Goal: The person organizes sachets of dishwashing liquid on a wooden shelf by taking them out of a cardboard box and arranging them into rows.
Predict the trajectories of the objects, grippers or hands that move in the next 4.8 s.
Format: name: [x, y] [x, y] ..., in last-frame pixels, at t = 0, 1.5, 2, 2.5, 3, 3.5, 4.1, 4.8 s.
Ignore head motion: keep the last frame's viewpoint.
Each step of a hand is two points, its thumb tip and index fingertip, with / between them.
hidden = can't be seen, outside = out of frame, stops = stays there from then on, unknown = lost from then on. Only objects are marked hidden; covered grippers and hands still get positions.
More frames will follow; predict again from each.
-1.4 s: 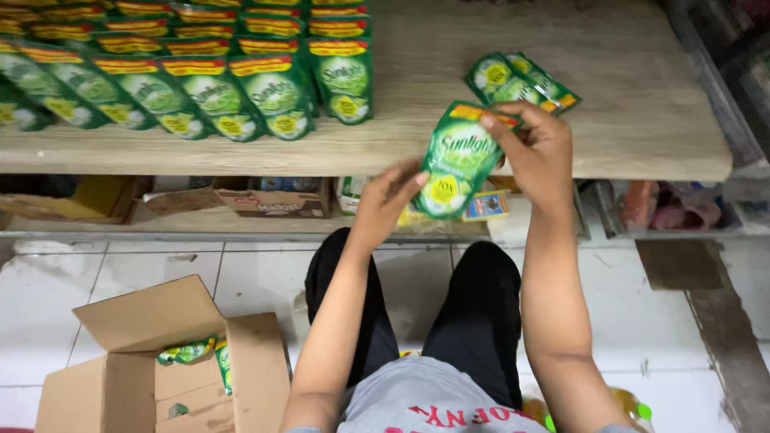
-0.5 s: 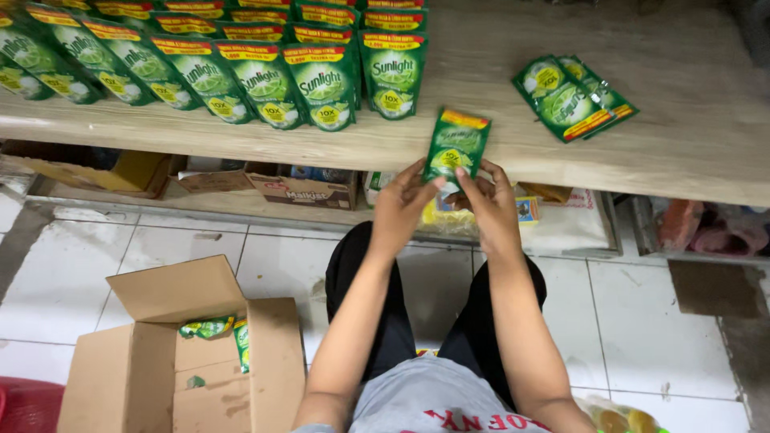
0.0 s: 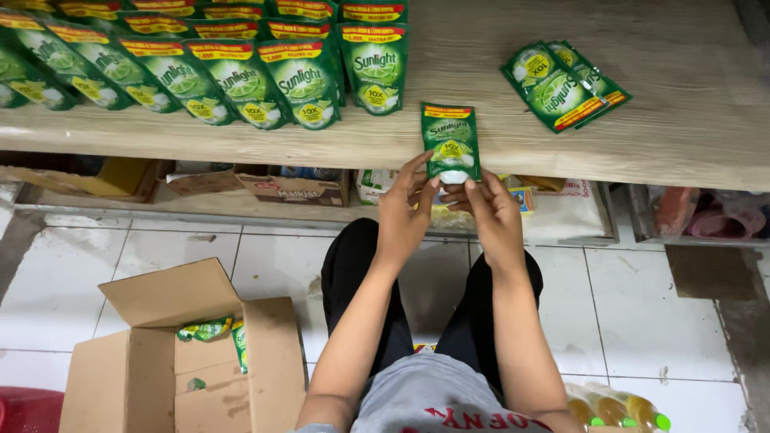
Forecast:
green Sunlight dishwashing liquid sachet: [450, 143] [391, 189] [152, 318] [27, 392] [54, 414] [108, 334] [360, 83] [356, 61]
left hand: [437, 183]/[429, 153] [384, 194]/[388, 181] [231, 256]/[229, 241] [180, 280]/[211, 271] [142, 308]/[180, 320] [189, 256]/[217, 241] [356, 146]/[352, 113] [398, 155]/[369, 114]
right hand: [469, 184]/[462, 172] [434, 201]/[427, 194] [293, 248]/[293, 252] [187, 291]/[156, 252] [164, 298]/[137, 253] [266, 244]/[262, 239] [401, 100]/[402, 93] [396, 121]/[409, 96]

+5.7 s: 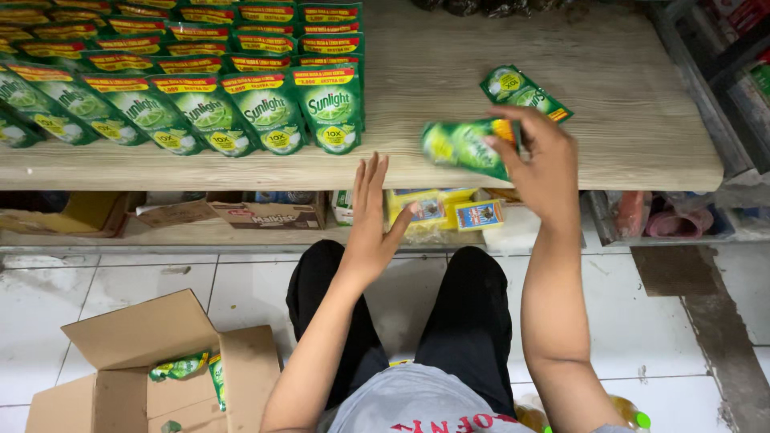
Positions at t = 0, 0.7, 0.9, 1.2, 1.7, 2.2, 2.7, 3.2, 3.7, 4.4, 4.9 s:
green Sunlight dishwashing liquid sachet: [472, 146] [402, 195] [411, 176] [425, 164] [406, 163] [410, 165] [414, 164] [410, 79] [399, 78] [396, 68] [396, 68]
green Sunlight dishwashing liquid sachet: [525, 96] [525, 96] [525, 96] [525, 96] [525, 96] [525, 96] [525, 96] [525, 96] [525, 96] [530, 95] [523, 130]
left hand: [415, 210]/[382, 159] [375, 181]/[379, 177] [377, 173]/[388, 168] [395, 190]/[401, 183] [386, 185]/[390, 176] [388, 191]/[391, 181] [391, 203]/[393, 176] [375, 163]/[385, 139] [382, 174]/[398, 158] [379, 177]/[401, 159] [394, 178]/[391, 146]
right hand: [490, 142]/[494, 114] [424, 203]/[425, 202] [437, 180]/[434, 191] [456, 163]/[447, 164] [432, 199]/[431, 176] [432, 202]/[430, 207] [438, 173]/[433, 173] [428, 95]/[426, 91] [393, 119]/[417, 102] [530, 117]/[582, 85] [542, 102]/[554, 74]

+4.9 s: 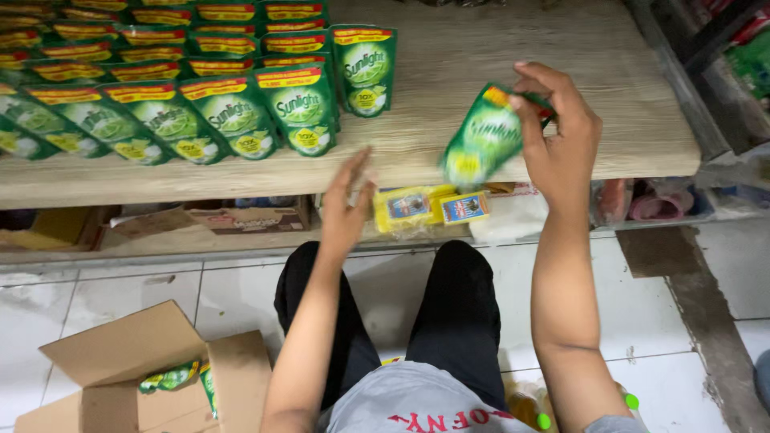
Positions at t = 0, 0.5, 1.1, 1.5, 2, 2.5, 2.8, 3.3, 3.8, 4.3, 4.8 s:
green Sunlight dishwashing liquid sachet: [487, 136] [423, 176] [408, 176] [409, 180] [418, 185] [403, 161] [388, 121] [369, 93] [360, 86] hidden hidden
left hand: [372, 182]/[367, 150] [388, 202]/[404, 202] [393, 198]/[399, 201] [390, 202]/[394, 188] [393, 211]/[397, 182] [369, 181]/[370, 168] [359, 161]/[348, 135] [355, 177]/[360, 158] [346, 186]/[345, 160] [237, 360]/[225, 352] [235, 401]/[228, 398]
right hand: [514, 102]/[524, 73] [480, 153]/[463, 139] [432, 216]/[430, 221] [434, 225]/[434, 209] [436, 200]/[436, 194] [422, 165]/[418, 158] [417, 129]/[409, 129] [371, 123]/[387, 109] [382, 130]/[395, 108] [219, 350]/[190, 327] [246, 347]/[210, 356]

